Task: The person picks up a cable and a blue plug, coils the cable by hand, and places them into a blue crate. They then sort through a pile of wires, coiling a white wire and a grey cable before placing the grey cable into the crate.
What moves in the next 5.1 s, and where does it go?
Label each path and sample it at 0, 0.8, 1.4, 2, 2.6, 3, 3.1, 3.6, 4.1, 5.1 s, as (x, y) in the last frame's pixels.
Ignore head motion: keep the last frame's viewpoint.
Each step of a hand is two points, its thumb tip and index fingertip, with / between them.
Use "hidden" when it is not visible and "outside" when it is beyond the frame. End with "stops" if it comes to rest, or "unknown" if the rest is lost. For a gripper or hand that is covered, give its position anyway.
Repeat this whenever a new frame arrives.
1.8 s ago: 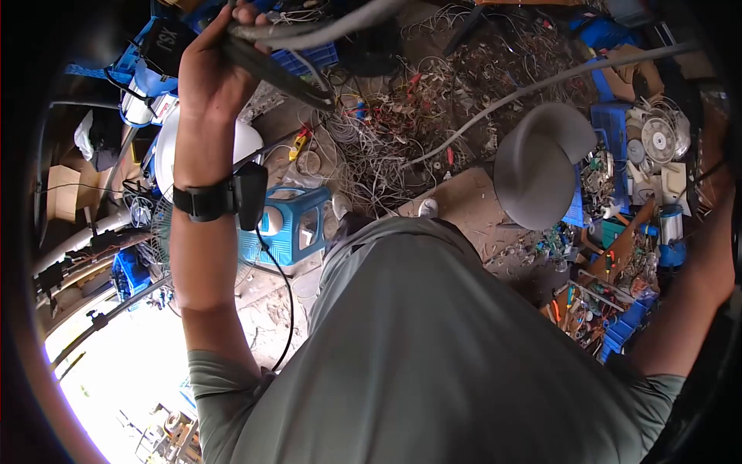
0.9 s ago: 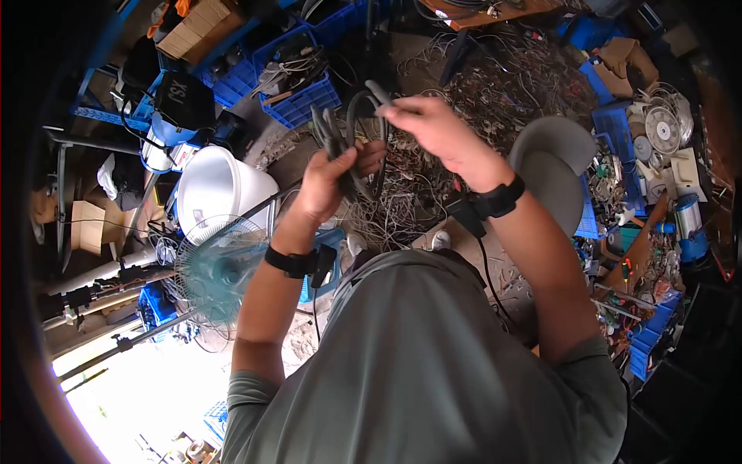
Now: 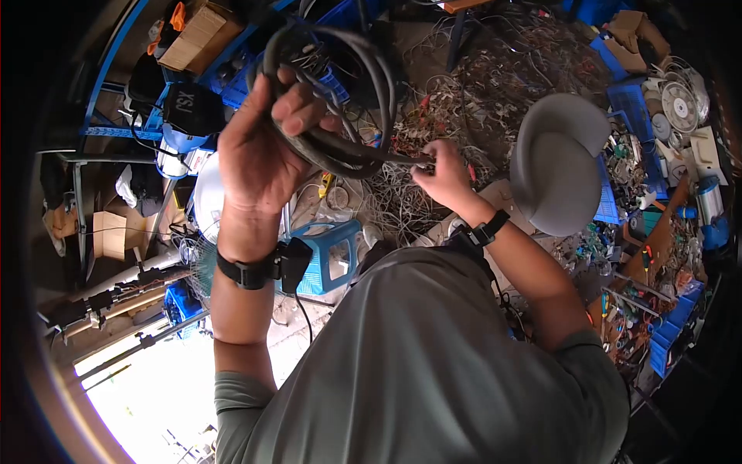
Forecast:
thick grey cable: (330, 116) (318, 78) (293, 106) (355, 129) (201, 140) (170, 190) (165, 204) (173, 198) (333, 133) (289, 169)
left hand: (261, 81)/(286, 74) (231, 24)/(254, 26) (288, 104)/(297, 106) (342, 130)/(346, 136) unknown
right hand: (414, 177)/(425, 157) (328, 170)/(333, 160) (430, 200)/(429, 191) (413, 130)/(412, 108) (373, 231)/(368, 199) (362, 186)/(373, 162) (363, 184)/(364, 163) (428, 175)/(435, 179) (353, 155)/(352, 147) (419, 214)/(423, 210)

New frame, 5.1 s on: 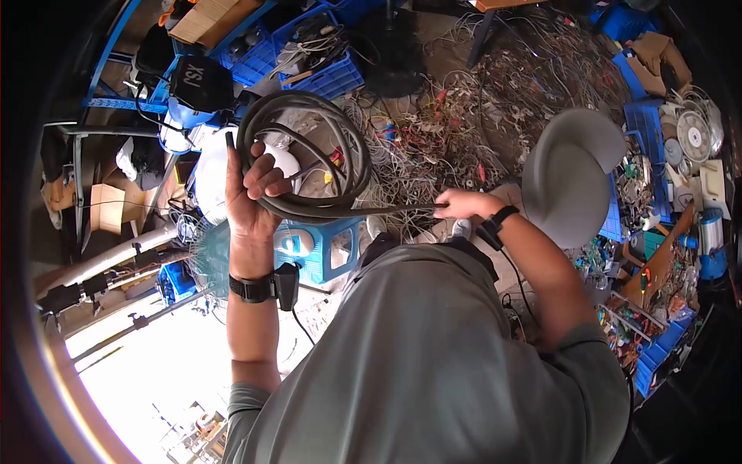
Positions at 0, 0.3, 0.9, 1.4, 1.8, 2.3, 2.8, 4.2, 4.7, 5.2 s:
thick grey cable: (307, 162) (319, 162) (367, 161) (387, 112) (382, 66) (346, 15) (313, 49) (325, 50) (325, 50) hidden
left hand: (231, 150)/(257, 149) (299, 169)/(303, 178) (323, 154)/(334, 155) (385, 91)/(379, 92) (369, 46)/(352, 45) (287, 42)/(286, 46) (274, 105)/(273, 107) (284, 121)/(283, 124) (300, 139)/(302, 140) (361, 140)/(359, 137)
right hand: (435, 218)/(439, 213) (432, 170)/(427, 167) (324, 156)/(330, 149) (370, 80)/(367, 83) (356, 40)/(352, 45) (293, 6)/(296, 7) (291, 38)/(292, 31) (335, 56)/(338, 53) (443, 90)/(445, 93) (468, 172)/(469, 177)

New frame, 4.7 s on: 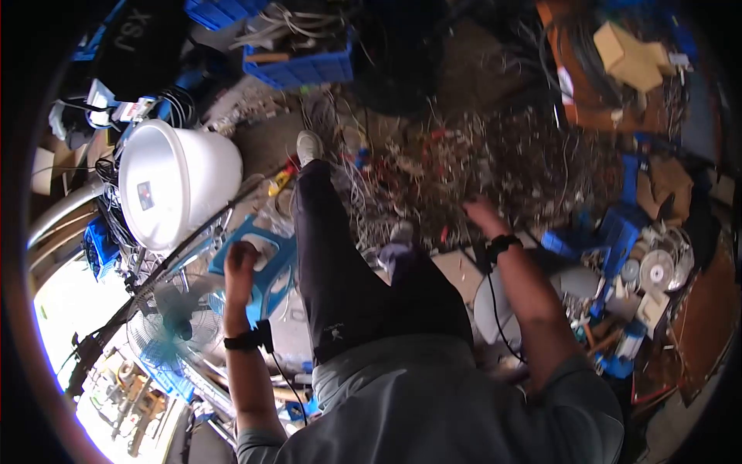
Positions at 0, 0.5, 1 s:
left hand: (252, 250)/(254, 251) (332, 228)/(329, 219) (303, 266)/(301, 261)
right hand: (461, 204)/(461, 202) (439, 285)/(438, 287) (382, 240)/(382, 236)

